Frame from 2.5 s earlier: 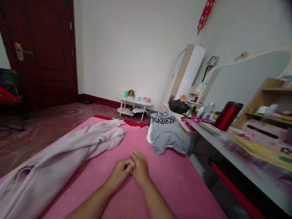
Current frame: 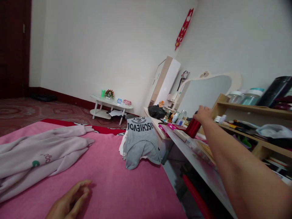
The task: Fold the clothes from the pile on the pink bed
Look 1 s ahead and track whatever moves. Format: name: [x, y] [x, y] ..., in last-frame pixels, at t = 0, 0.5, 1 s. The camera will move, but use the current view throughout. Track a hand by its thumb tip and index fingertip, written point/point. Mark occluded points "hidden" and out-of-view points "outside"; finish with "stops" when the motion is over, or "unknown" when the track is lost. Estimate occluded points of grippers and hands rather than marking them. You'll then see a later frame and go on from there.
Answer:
red thermos with black lid: [193, 126] [195, 122] [196, 119]
left hand: [89, 191]/[90, 184] [86, 195]/[88, 185] [91, 191]/[94, 180]

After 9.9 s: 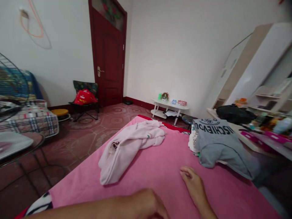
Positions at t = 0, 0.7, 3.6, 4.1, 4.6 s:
pale pink sweatshirt: [130, 142] [151, 168] hidden [182, 150] [176, 160]
right hand: [182, 169]/[181, 168] [180, 177]/[178, 167] unknown

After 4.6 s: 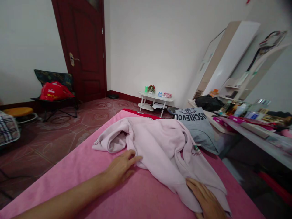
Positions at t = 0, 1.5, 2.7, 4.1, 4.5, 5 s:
pale pink sweatshirt: [160, 149] [150, 168] [148, 170] [148, 170] [135, 166] [136, 166]
left hand: [132, 168]/[142, 157] [122, 136]/[127, 134] [148, 135]/[148, 130] [99, 159]/[96, 145] [106, 142]/[103, 140] [123, 112]/[127, 113]
right hand: [201, 207]/[184, 182] [223, 166]/[222, 158] [161, 136]/[162, 131] [195, 198]/[188, 193] [142, 170]/[138, 170] [144, 169]/[140, 171]

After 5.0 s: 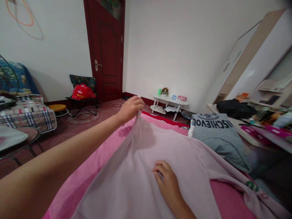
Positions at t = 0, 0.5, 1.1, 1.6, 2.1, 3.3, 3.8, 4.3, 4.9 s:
pale pink sweatshirt: [148, 167] [149, 176] [151, 177] [154, 174] [165, 168] [167, 164] [162, 153] [161, 191] [161, 191]
left hand: [140, 112]/[143, 114] [122, 166]/[128, 152] [94, 191]/[98, 188] [106, 209]/[112, 194] outside [153, 150]/[157, 150] [154, 154]/[158, 149] [149, 151]/[155, 144] [146, 154]/[154, 152]
right hand: [158, 172]/[153, 173] [162, 168]/[159, 159] [187, 140]/[188, 138] [164, 143]/[160, 141] [175, 149]/[168, 147] [178, 137]/[177, 134] [160, 127]/[161, 126] [148, 132]/[148, 127] [156, 164]/[155, 150]

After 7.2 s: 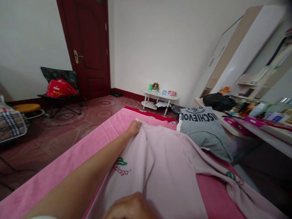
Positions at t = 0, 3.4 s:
pale pink sweatshirt: [153, 167] [140, 169]
left hand: [143, 125]/[142, 123] [119, 116]/[121, 114]
right hand: outside [159, 174]/[155, 172]

